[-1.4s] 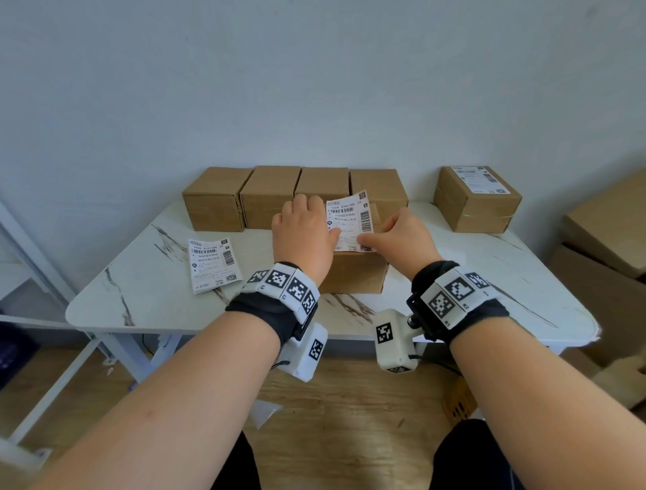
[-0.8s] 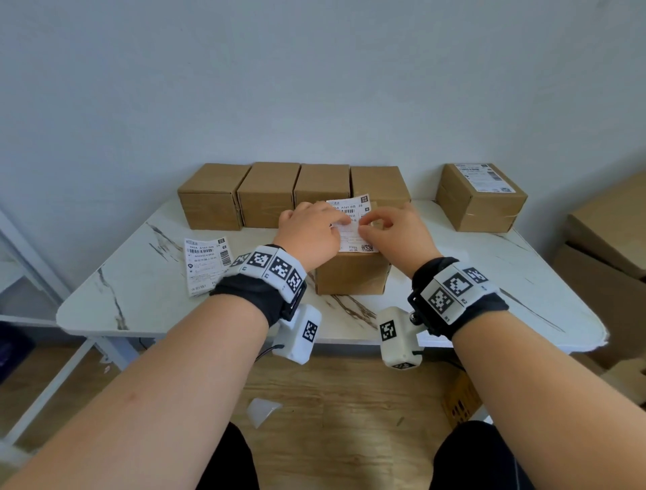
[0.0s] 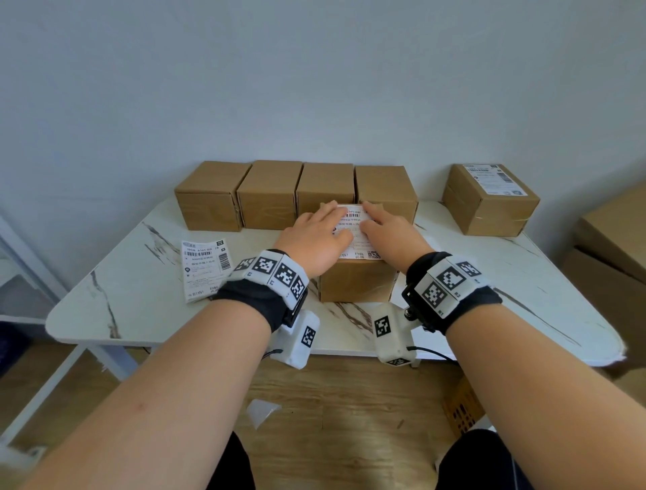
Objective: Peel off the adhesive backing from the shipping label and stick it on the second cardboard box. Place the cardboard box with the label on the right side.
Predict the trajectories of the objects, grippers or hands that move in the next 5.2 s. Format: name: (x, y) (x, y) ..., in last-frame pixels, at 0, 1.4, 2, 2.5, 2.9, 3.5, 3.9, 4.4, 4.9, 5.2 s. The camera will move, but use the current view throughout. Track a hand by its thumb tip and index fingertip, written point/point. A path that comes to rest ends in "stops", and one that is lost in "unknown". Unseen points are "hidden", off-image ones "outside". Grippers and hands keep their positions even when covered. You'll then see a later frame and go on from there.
brown cardboard box: (356, 263) (356, 263) (356, 263) (360, 265) (359, 265) (377, 235) (451, 166) (458, 166) (443, 203) (444, 199)
white shipping label: (355, 231) (359, 231) (358, 233) (360, 236) (361, 235) (380, 211) (456, 149) (465, 142) (444, 180) (446, 181)
left hand: (347, 227)/(346, 205) (337, 218)/(333, 204) (336, 227)/(336, 209) (344, 239)/(335, 217) (342, 240)/(334, 218) (365, 209)/(358, 217) (449, 173)/(438, 150) (459, 152)/(436, 159) (428, 184)/(411, 179) (395, 183)/(391, 175)
right hand: (365, 217)/(364, 196) (374, 225)/(371, 210) (378, 227)/(398, 211) (384, 239)/(380, 246) (368, 252)/(377, 237) (416, 219)/(418, 217) (489, 161)/(484, 152) (495, 154)/(493, 157) (470, 181)/(465, 195) (474, 165)/(473, 158)

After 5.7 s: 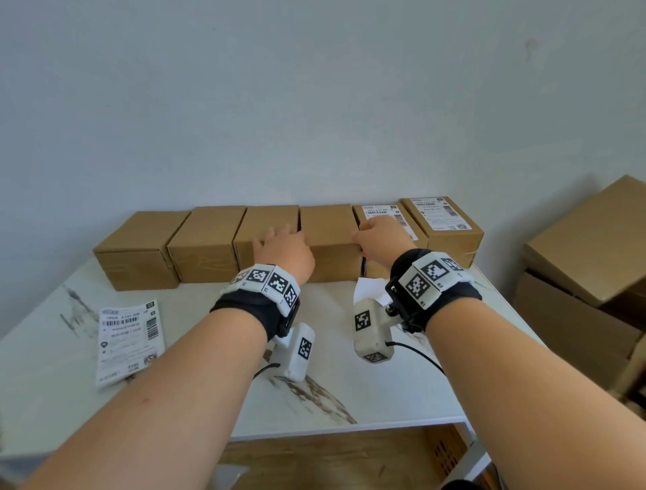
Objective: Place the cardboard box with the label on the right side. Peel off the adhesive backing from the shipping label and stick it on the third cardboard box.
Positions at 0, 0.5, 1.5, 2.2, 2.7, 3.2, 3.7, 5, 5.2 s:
brown cardboard box: (330, 241) (331, 239) (290, 302) (292, 320) stops
white shipping label: (130, 340) (130, 340) (130, 340) (130, 340) (121, 341) (140, 330) (143, 337) (253, 287) (271, 283)
left hand: (302, 246)/(302, 238) (307, 224)/(309, 232) (260, 284)/(246, 271) (110, 322)/(135, 306) (99, 366)/(100, 348) (113, 359)/(110, 355) (117, 362)/(109, 346) (242, 252)/(243, 249) (258, 243)/(269, 249)
right hand: (360, 238)/(353, 244) (360, 236)/(359, 236) (316, 279)/(330, 274) (225, 285)/(219, 261) (159, 352)/(162, 332) (157, 352)/(162, 340) (163, 356)/(163, 339) (276, 267)/(286, 248) (307, 267)/(311, 262)

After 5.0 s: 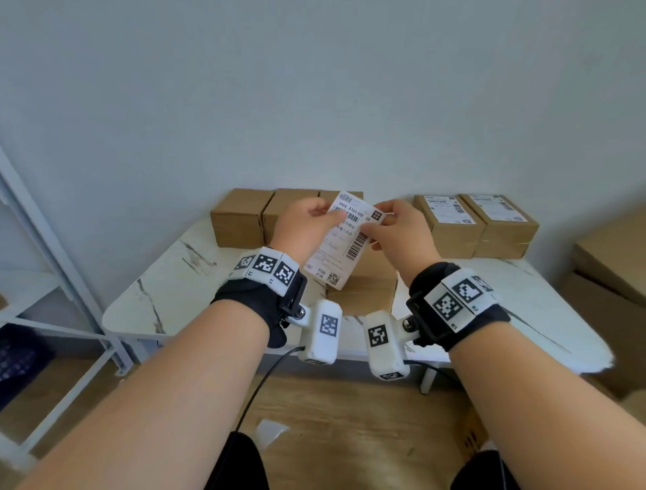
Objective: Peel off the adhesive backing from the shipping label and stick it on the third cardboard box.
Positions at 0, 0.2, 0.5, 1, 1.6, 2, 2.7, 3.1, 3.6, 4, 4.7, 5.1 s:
white shipping label: (343, 239) (362, 238) (373, 232) (375, 225) (397, 226) (394, 222) (391, 218) (381, 216) (372, 214) (359, 220) (387, 216) (399, 202)
translucent label backing sheet: hidden hidden hidden hidden hidden hidden (397, 225) (403, 215) (429, 214) (449, 238) (429, 276) hidden
left hand: (345, 208)/(342, 208) (356, 204)/(361, 210) (361, 197)/(366, 204) (363, 196)/(366, 201) (385, 220)/(391, 224) (403, 223)/(395, 232) (381, 216)/(384, 222) (355, 207)/(358, 213) (323, 207)/(326, 212) (312, 194)/(313, 203) (364, 193)/(369, 194) (379, 185)/(385, 188)
right hand: (365, 223)/(373, 211) (388, 226)/(391, 223) (404, 220)/(401, 225) (404, 229)/(399, 235) (404, 229)/(401, 234) (400, 229)/(397, 233) (401, 229)/(403, 231) (423, 224)/(419, 226) (469, 230)/(460, 223) (484, 258)/(479, 259) (462, 255)/(460, 253) (395, 218)/(402, 217)

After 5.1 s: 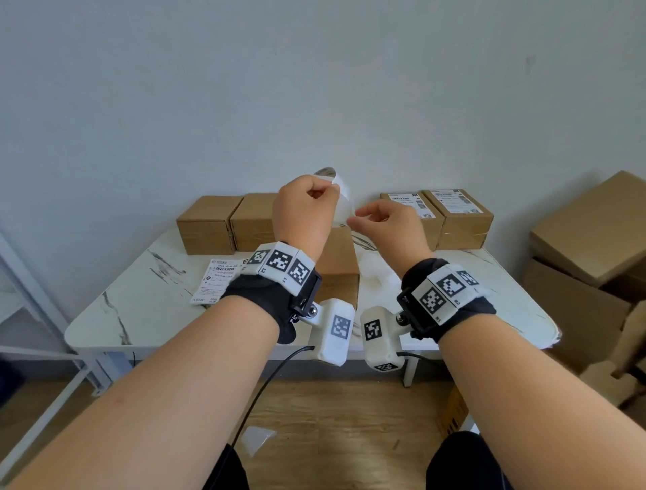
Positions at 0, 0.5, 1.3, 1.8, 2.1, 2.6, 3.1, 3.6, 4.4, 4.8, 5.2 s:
white shipping label: (340, 200) (340, 192) (326, 212) (329, 219) (327, 217) (324, 238) (324, 242) (324, 244) stops
left hand: (331, 185)/(337, 187) (334, 176)/(339, 180) (303, 208)/(305, 215) (312, 221)/(314, 229) (304, 220)/(308, 225) (307, 237)/(295, 228) (304, 239)/(289, 227) (304, 240)/(290, 228) (303, 241)/(302, 233) (300, 242)/(301, 238) (313, 247)/(328, 242)
right hand: (351, 215)/(357, 214) (353, 205)/(349, 209) (346, 210)/(349, 218) (344, 218)/(348, 221) (345, 223)/(348, 224) (341, 237)/(354, 221) (339, 244)/(353, 225) (339, 246)/(354, 227) (342, 244)/(343, 232) (346, 246)/(326, 244) (347, 245)/(330, 242)

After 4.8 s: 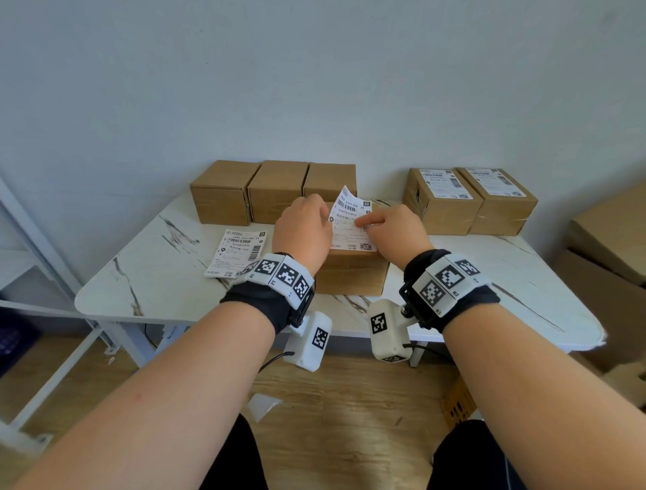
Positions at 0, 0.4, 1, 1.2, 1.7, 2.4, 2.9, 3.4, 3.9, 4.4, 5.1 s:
brown cardboard box: (351, 254) (351, 254) (351, 254) (351, 254) (351, 254) (351, 254) (350, 253) (350, 253) (351, 251) (352, 248) (400, 171)
white shipping label: (351, 221) (353, 225) (351, 227) (352, 227) (352, 227) (351, 226) (350, 226) (350, 227) (350, 225) (350, 223) (399, 154)
left hand: (326, 217)/(327, 213) (339, 224)/(355, 219) (351, 224)/(343, 214) (353, 224)/(344, 211) (340, 219)/(339, 202) (342, 220)/(333, 204) (339, 237)/(330, 212) (329, 231)/(329, 213) (338, 224)/(342, 205) (332, 219)/(320, 201) (382, 169)/(379, 172)
right hand: (376, 224)/(353, 222) (377, 223)/(357, 219) (362, 211)/(356, 203) (361, 210)/(359, 197) (364, 209)/(358, 196) (374, 225)/(363, 219) (356, 237)/(363, 221) (381, 237)/(367, 222) (369, 225)/(362, 205) (372, 223)/(383, 226) (426, 167)/(429, 163)

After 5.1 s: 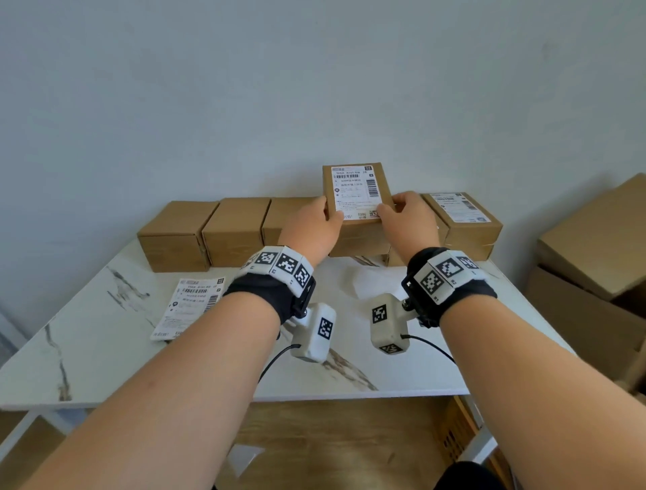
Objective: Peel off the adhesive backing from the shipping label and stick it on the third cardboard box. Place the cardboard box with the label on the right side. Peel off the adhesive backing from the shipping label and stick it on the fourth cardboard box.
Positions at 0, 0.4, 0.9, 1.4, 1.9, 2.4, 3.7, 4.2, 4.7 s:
brown cardboard box: (358, 209) (356, 217) (353, 230) stops
white shipping label: (356, 192) (355, 200) (352, 213) (347, 215) stops
brown cardboard box: (285, 220) (285, 220) (285, 220) (296, 227) (290, 257) (291, 304) (225, 351) stops
white shipping label: (188, 308) (188, 308) (188, 308) (188, 308) (188, 308) (188, 308) (191, 305) (202, 296) (236, 215)
left hand: (340, 208)/(339, 210) (338, 212)/(330, 223) (338, 223)/(332, 213) (291, 229)/(286, 213) (286, 238)/(285, 247) (282, 269)/(287, 278) (165, 321)/(159, 317) (153, 293)/(167, 299) (198, 238)/(207, 234)
right hand: (385, 204)/(389, 198) (374, 211)/(377, 211) (373, 228)/(372, 232) (354, 214)/(350, 202) (318, 238)/(321, 230) (332, 270)/(322, 259) (242, 277)/(236, 269) (247, 273)/(235, 269) (270, 238)/(278, 223)

